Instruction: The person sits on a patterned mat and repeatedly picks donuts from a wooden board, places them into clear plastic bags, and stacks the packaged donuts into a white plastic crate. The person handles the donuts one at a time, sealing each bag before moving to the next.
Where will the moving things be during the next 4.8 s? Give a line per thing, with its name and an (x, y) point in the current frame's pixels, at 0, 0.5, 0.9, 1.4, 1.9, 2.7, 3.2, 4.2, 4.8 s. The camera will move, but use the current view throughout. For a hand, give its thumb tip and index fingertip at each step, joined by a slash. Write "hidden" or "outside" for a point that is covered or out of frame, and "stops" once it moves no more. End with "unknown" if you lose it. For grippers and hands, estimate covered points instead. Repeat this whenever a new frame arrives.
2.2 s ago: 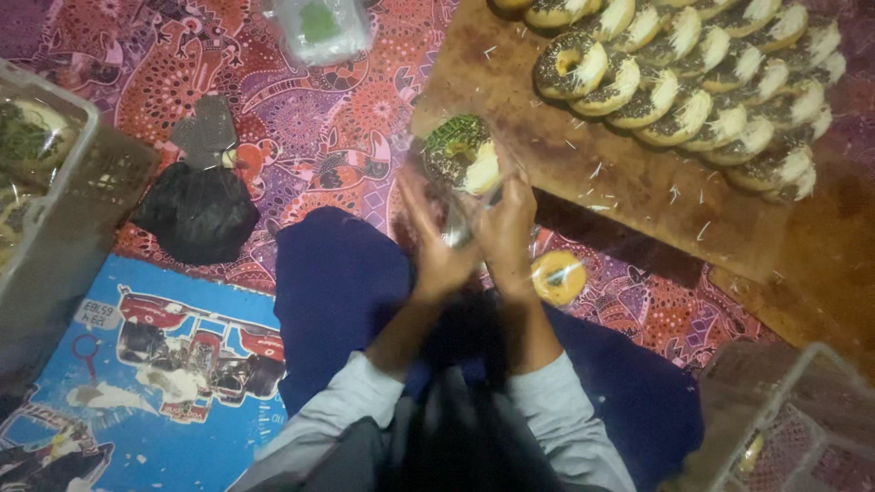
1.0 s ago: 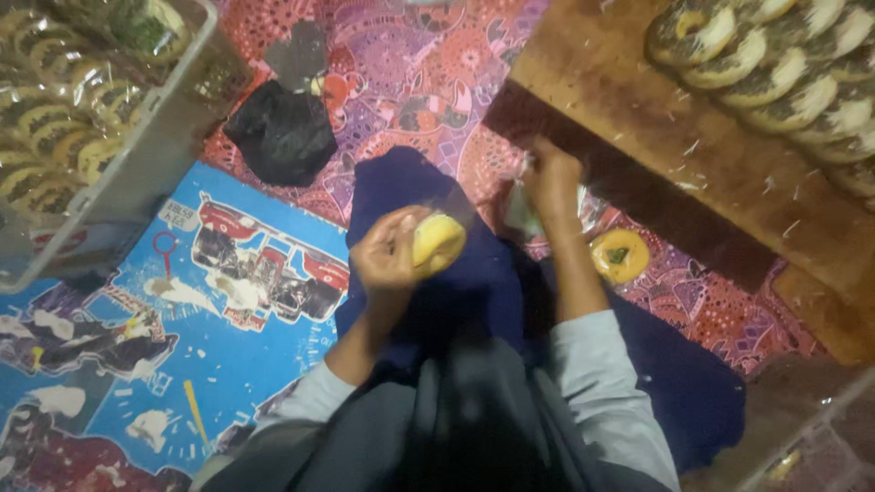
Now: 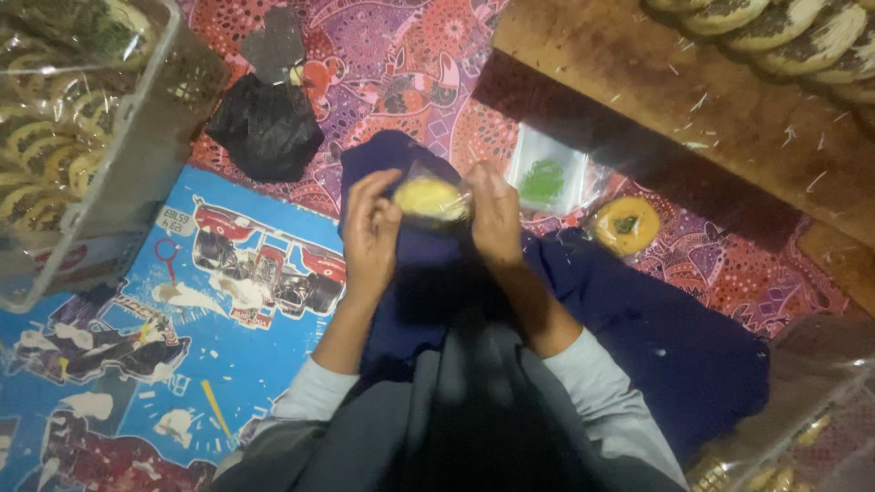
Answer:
wrapped yellow donut: (626, 225) (626, 225) (626, 225) (626, 225) (614, 228) outside hidden hidden hidden
chocolate and cheese donut: (431, 200) (411, 156) (411, 196) (581, 207) (613, 216) outside hidden hidden hidden
clear plastic bag with green logo: (431, 197) (411, 156) (411, 196) (580, 209) (611, 218) outside hidden hidden hidden
chocolate and cheese donut: outside outside outside outside outside outside outside outside (666, 38)
clear plastic bag with green logo: hidden hidden hidden hidden hidden hidden (536, 170) (595, 88) (514, 44)
left hand: (398, 202)/(395, 177) (350, 184)/(354, 190) (377, 225)/(378, 230) (540, 212)/(536, 215) (579, 216)/(570, 212) (595, 218)/(592, 210) (522, 146)/(519, 139) (571, 66)/(566, 35) (470, 7)/outside
right hand: (482, 165)/(466, 185) (481, 143)/(475, 166) (499, 184)/(501, 180) (657, 211)/(659, 200) (639, 215)/(645, 207) (858, 422)/outside (837, 359)/outside (569, 132)/(580, 84) (644, 67)/(692, 17)

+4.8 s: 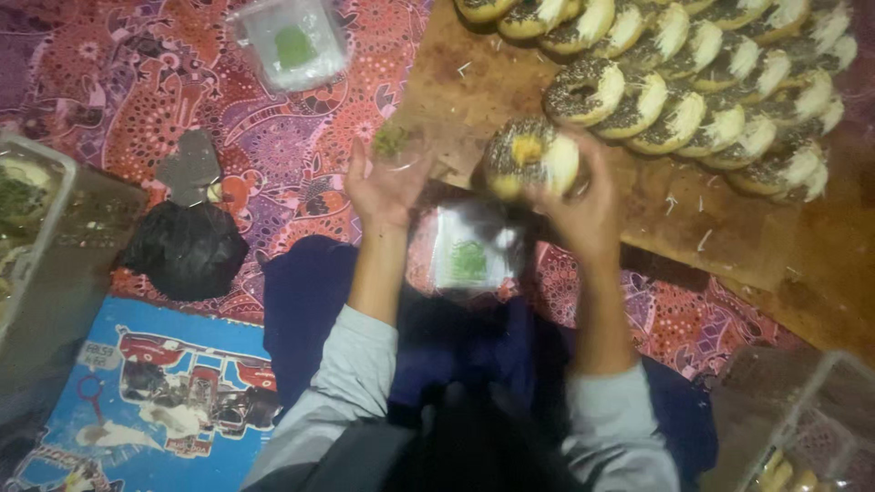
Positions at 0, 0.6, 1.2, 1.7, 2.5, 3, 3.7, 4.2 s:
chocolate and cheese donut: (532, 161) (453, 219) (436, 244) (448, 264) (358, 373) (298, 462) (331, 410) (339, 365)
clear plastic bag with green logo: (403, 161) (422, 201) (422, 217) (436, 234) (357, 331) (324, 407) (345, 374) (338, 337)
left hand: (351, 137)/(390, 120) (384, 167)/(392, 151) (362, 229)/(396, 190) (463, 299)/(385, 238) (364, 352)/(369, 338) (310, 354)/(315, 337) (283, 340)/(308, 321) (295, 346)/(299, 362)
right hand: (519, 186)/(556, 135) (441, 265)/(493, 217) (445, 275)/(469, 225) (451, 261)/(475, 215) (406, 332)/(394, 303) (317, 400)/(296, 380) (373, 344)/(356, 322) (376, 319)/(387, 327)

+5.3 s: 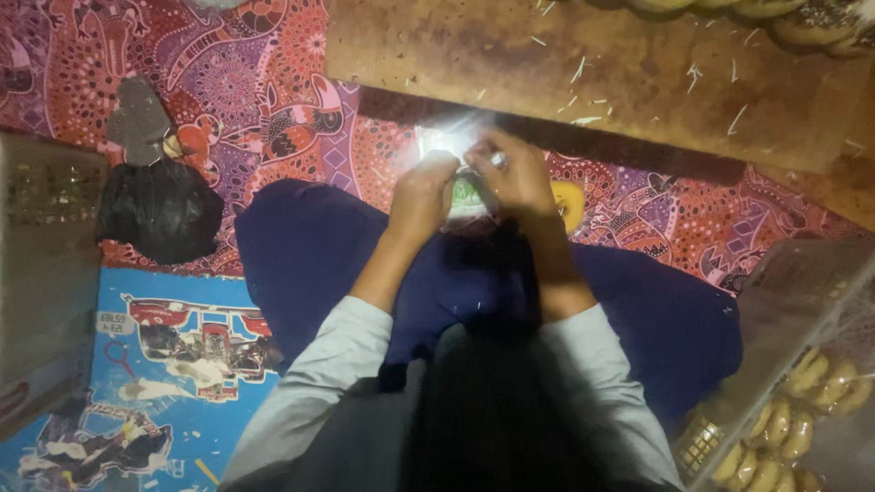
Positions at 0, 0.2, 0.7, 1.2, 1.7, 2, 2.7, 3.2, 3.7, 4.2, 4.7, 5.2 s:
chocolate and cheese donut: outside outside outside outside outside outside (379, 113) (440, 250) (386, 176) (400, 141) (384, 90) (395, 148)
clear plastic bag with green logo: (465, 189) (460, 204) (454, 204) (452, 213) (478, 169) (415, 76) (359, 75) (369, 159) (385, 126) (377, 81) (370, 71) (336, 142)
left hand: (449, 177)/(453, 172) (433, 174)/(438, 169) (437, 183)/(437, 180) (414, 180)/(416, 174) (443, 176)/(402, 101) (361, 74)/(367, 54) (308, 87)/(327, 49) (298, 120)/(307, 97) (433, 179)/(412, 145) (328, 128)/(343, 117) (367, 98)/(373, 111) (377, 175)/(373, 191)
right hand: (471, 159)/(476, 144) (471, 174)/(472, 149) (469, 192)/(470, 171) (478, 195)/(465, 179) (454, 183)/(446, 137) (530, 37)/outside (399, 152)/(442, 74) (450, 254)/(500, 189) (424, 193)/(463, 129) (412, 148)/(451, 98) (397, 107)/(427, 48) (413, 159)/(426, 114)

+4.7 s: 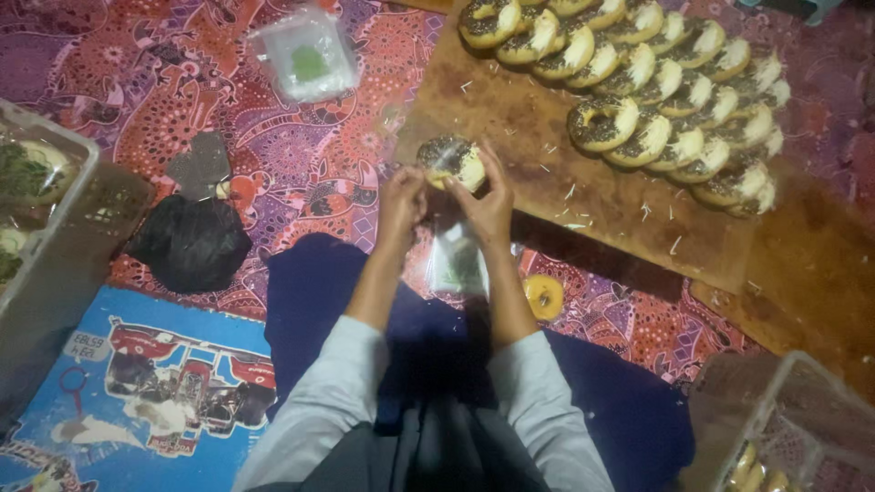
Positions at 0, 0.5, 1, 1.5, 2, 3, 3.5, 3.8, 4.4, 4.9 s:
chocolate and cheese donut: (451, 164) (459, 200) (465, 242) (440, 250) (340, 361) (362, 351) (355, 319) (451, 281) (552, 291) (552, 291)
clear plastic bag with green logo: (435, 153) (410, 191) (448, 225) (439, 245) (347, 339) (363, 343) (354, 317) (450, 281) (551, 291) (551, 291)
clear plastic bag with green logo: (458, 260) (458, 260) (458, 260) (458, 260) (458, 260) (458, 260) (458, 260) (458, 260) (476, 249) (491, 243)
left hand: (419, 173)/(421, 183) (428, 225)/(421, 237) (390, 203)/(396, 177) (466, 338)/(452, 275) (308, 327)/(315, 319) (298, 322)/(337, 313) (319, 330)/(323, 344) (427, 293)/(424, 294) (470, 238)/(473, 233) (460, 216)/(462, 208)
right hand: (447, 181)/(475, 146) (459, 217)/(474, 187) (458, 271)/(488, 230) (442, 281)/(463, 225) (345, 360)/(347, 355) (381, 320)/(359, 310) (390, 302)/(403, 316) (472, 270)/(465, 266) (509, 227)/(528, 220) (525, 229)/(538, 218)

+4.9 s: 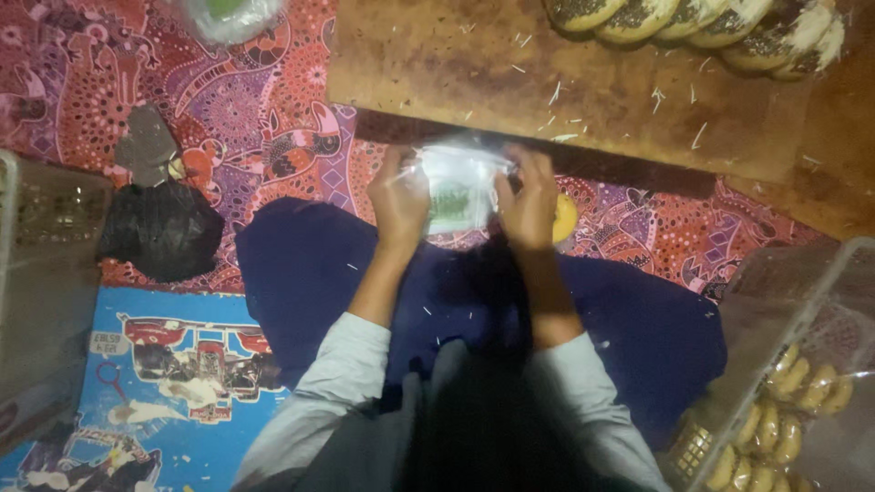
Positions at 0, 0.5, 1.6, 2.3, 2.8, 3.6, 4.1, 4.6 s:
chocolate and cheese donut: (585, 10) (585, 10) (537, 95) (439, 131) (340, 298) (308, 370) (325, 326) (328, 341)
clear plastic bag with green logo: (455, 191) (452, 189) (402, 88) (434, 113) (352, 283) (320, 353) (333, 306) (333, 329)
left hand: (415, 163)/(414, 153) (404, 156)/(397, 149) (337, 65)/(374, 33) (461, 202)/(446, 179) (318, 314)/(317, 304) (285, 323)/(291, 307) (265, 362)/(270, 338) (280, 323)/(290, 315)
right hand: (493, 168)/(509, 151) (478, 198)/(487, 174) (523, 145)/(566, 50) (448, 165)/(470, 101) (367, 295)/(364, 274) (272, 368)/(249, 350) (362, 357)/(351, 299) (337, 302)/(326, 308)

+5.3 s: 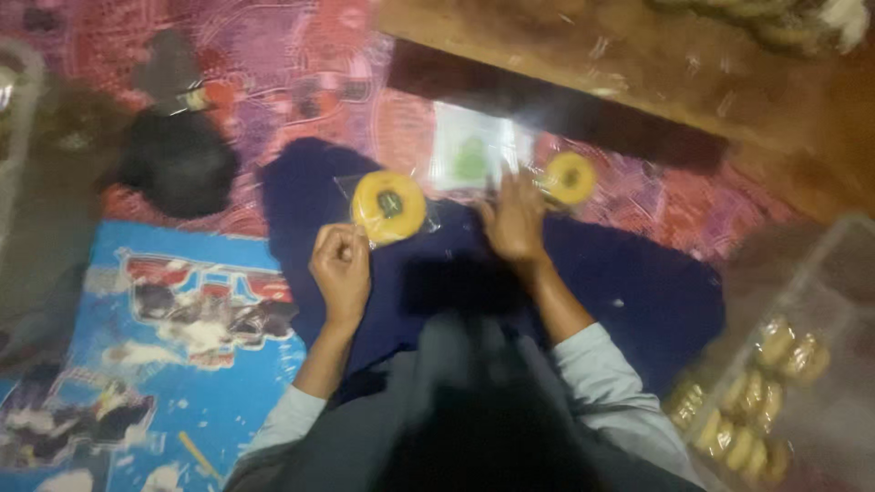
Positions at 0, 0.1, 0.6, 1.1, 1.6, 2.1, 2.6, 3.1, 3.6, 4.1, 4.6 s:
chocolate and cheese donut: hidden hidden hidden (587, 139) (595, 149) (755, 213) (874, 261) outside outside hidden hidden
clear plastic bag with green logo: hidden hidden hidden (591, 141) (598, 151) (756, 214) (874, 261) outside outside hidden hidden
chocolate and cheese donut: (569, 178) (569, 178) (561, 160) (552, 139) (550, 146) (706, 209) (821, 255) (843, 242) (851, 247) (772, 238) hidden
clear plastic bag with green logo: (569, 178) (569, 178) (561, 161) (551, 141) (548, 148) (702, 209) (817, 255) (836, 242) (843, 247) (766, 237) hidden
chocolate and cheese donut: (388, 206) (437, 191) (546, 160) (522, 138) (507, 141) (697, 222) (788, 243) (812, 232) (817, 237) (748, 235) hidden
clear plastic bag with green logo: (388, 206) (437, 191) (546, 160) (525, 139) (509, 142) (694, 222) (788, 243) (812, 232) (817, 237) (748, 235) hidden
left hand: (362, 231)/(360, 244) (406, 216)/(407, 220) (546, 152)/(539, 149) (508, 138)/(528, 137) (500, 143)/(518, 127) (696, 204)/(693, 175) (680, 218)/(677, 212) (777, 206)/(769, 200) (727, 201)/(728, 201) (772, 207)/(771, 204) (516, 214)/(513, 206)
right hand: (478, 199)/(497, 178) (493, 185)/(510, 163) (571, 146)/(582, 134) (581, 184)/(596, 143) (640, 194)/(671, 178) (774, 245)/(765, 224) (813, 244)/(869, 266) (800, 230)/(813, 230) (825, 261)/(842, 236) (793, 246)/(802, 241) (812, 252)/(806, 249)

